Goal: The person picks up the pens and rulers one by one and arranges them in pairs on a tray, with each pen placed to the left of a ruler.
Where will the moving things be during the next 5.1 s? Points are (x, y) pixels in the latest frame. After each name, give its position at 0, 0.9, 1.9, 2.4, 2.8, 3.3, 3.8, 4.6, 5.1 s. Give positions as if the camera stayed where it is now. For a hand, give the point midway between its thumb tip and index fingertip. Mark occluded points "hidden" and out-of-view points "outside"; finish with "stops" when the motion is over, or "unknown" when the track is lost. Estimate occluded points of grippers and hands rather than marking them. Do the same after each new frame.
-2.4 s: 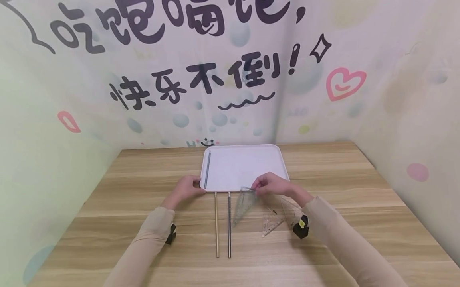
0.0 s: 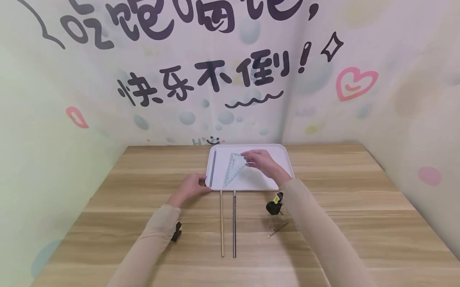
blue translucent triangle ruler: (235, 166) (230, 165) (227, 164) (227, 165) (227, 166) stops
right hand: (243, 156) (238, 155) (233, 155) (234, 156) (233, 156) (232, 157) stops

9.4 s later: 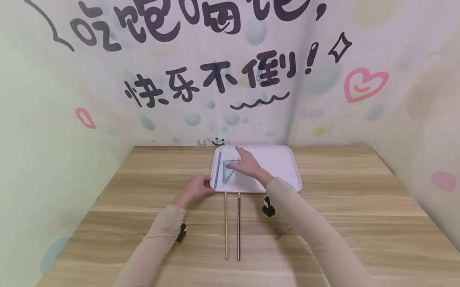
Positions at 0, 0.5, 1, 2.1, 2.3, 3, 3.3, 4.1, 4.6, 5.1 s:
right hand: (230, 155) (229, 155) (228, 157) (224, 163) (224, 166) (223, 174) (223, 177) (221, 187) (223, 194) (220, 202)

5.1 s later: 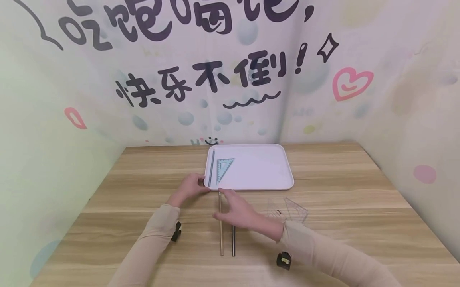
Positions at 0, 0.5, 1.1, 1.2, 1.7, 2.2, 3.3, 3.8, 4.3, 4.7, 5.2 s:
right hand: (214, 200) (217, 207) (217, 215) (218, 216) (218, 227) (221, 235) (222, 242) (221, 237) (223, 240) (223, 243) (226, 243)

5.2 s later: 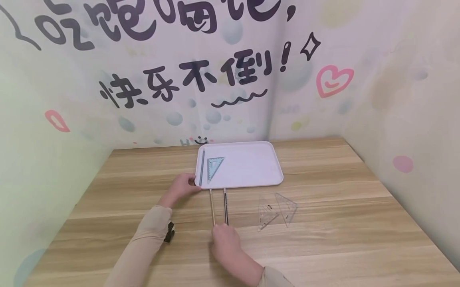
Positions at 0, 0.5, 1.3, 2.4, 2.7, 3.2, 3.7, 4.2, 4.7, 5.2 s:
gold pencil: (213, 218) (211, 218) (212, 218) (217, 218) (216, 216) (220, 208) (225, 196) (227, 187) (229, 178) (230, 172)
right hand: (218, 240) (219, 239) (221, 241) (225, 235) (224, 232) (226, 223) (230, 210) (231, 204) (232, 195) (232, 189)

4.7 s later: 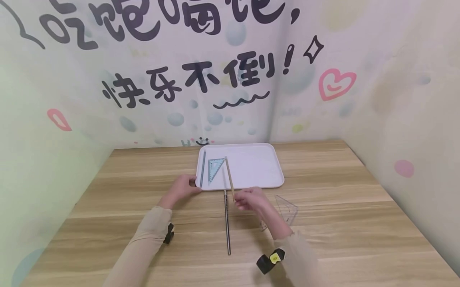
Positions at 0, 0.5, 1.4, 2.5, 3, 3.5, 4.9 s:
gold pencil: (230, 179) (231, 174) (232, 170) (234, 168) (233, 168) stops
right hand: (233, 197) (233, 190) (233, 186) (234, 183) (233, 182) stops

